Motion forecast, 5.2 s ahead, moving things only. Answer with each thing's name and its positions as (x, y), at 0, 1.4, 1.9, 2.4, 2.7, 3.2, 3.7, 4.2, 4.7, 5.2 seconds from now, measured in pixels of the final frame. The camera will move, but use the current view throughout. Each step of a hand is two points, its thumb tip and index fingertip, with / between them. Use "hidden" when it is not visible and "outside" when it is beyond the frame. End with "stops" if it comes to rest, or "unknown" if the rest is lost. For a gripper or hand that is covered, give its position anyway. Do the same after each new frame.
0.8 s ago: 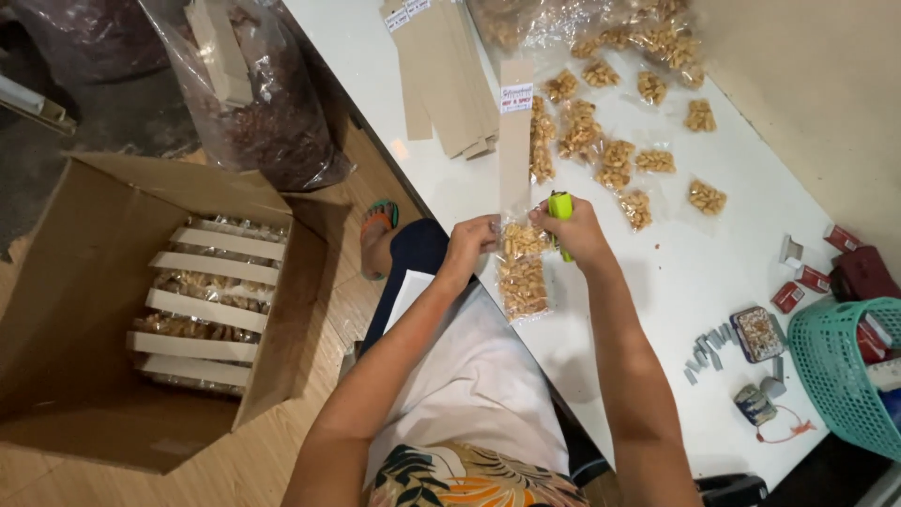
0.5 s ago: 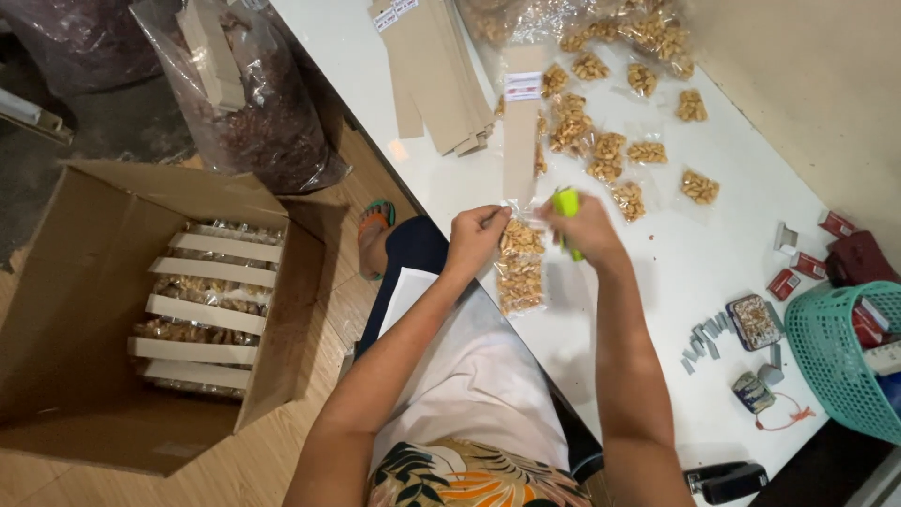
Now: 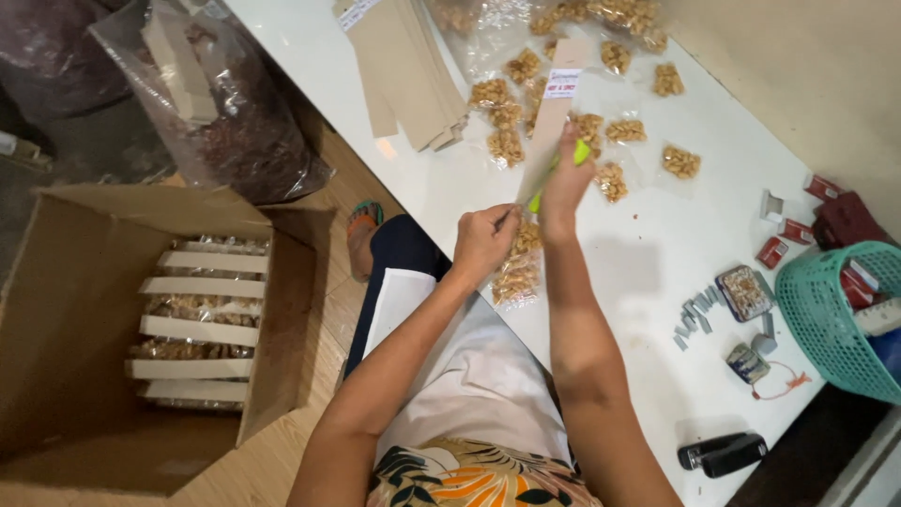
lime green stapler: (563, 169) (584, 181) (562, 161) (654, 201) (618, 200) (569, 192) (573, 171) (555, 155) (598, 196) (563, 186)
labeled cardboard strip with snack packets: (535, 176) (519, 197) (534, 199) (501, 216) (508, 211) (513, 210) (518, 212) (529, 215) (509, 231) (523, 226)
small clear snack packet: (611, 182) (523, 234) (531, 242) (511, 237) (518, 238) hidden hidden hidden hidden hidden
small clear snack packet: (680, 162) (680, 162) (680, 162) (669, 172) (568, 221) (524, 215) (522, 222) (527, 228) (513, 231) hidden
small clear snack packet: (590, 144) (590, 144) (590, 144) (590, 144) (590, 144) (590, 144) (590, 144) (590, 144) (586, 168) (519, 214)
left hand: (515, 213)/(519, 213) (509, 204)/(512, 206) (516, 213)/(524, 211) (483, 205)/(487, 205) (488, 202)/(493, 196) (480, 184)/(495, 197) (502, 200)/(506, 199) (512, 212)/(516, 208) (488, 204)/(487, 201) (508, 195)/(508, 190)
right hand: (565, 119)/(554, 140) (578, 155)/(569, 161) (553, 119)/(548, 141) (648, 205)/(665, 195) (584, 209)/(588, 183) (539, 202)/(530, 183) (559, 159)/(554, 155) (539, 108)/(533, 135) (601, 200)/(606, 184) (539, 190)/(538, 171)

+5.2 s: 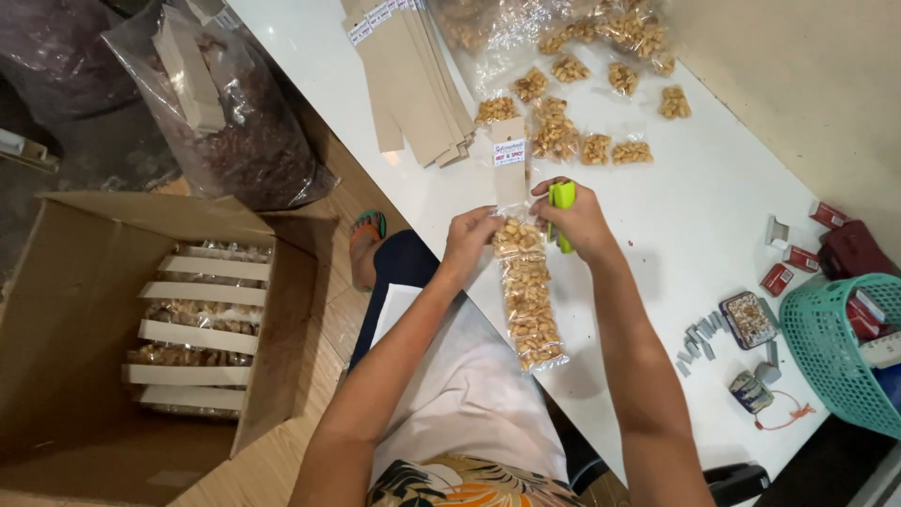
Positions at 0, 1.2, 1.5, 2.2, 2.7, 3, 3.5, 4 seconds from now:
lime green stapler: (562, 208) (614, 134) (645, 174) (603, 182) (562, 166) (604, 141) (579, 205) (568, 201)
labeled cardboard strip with snack packets: (521, 246) (518, 267) (520, 266) (535, 266) (536, 266) (527, 282) (526, 283) (536, 279)
small clear snack packet: (631, 152) (617, 187) (615, 192) (532, 230) (530, 238) (515, 242) (514, 243) hidden
small clear snack packet: (594, 148) (594, 148) (594, 148) (594, 148) (594, 148) (590, 165) (564, 214) (528, 230)
left hand: (506, 216)/(506, 210) (498, 220)/(490, 217) (493, 215)/(493, 210) (521, 207)/(524, 208) (522, 215)/(526, 214) (497, 216)/(495, 216) (493, 213)/(492, 212) (508, 212)/(516, 204)
right hand: (537, 212)/(537, 193) (598, 130)/(613, 136) (617, 191)/(635, 185) (605, 151)/(589, 169) (551, 122)/(543, 155) (589, 148)/(604, 135) (569, 207)/(594, 171) (537, 209)/(544, 201)

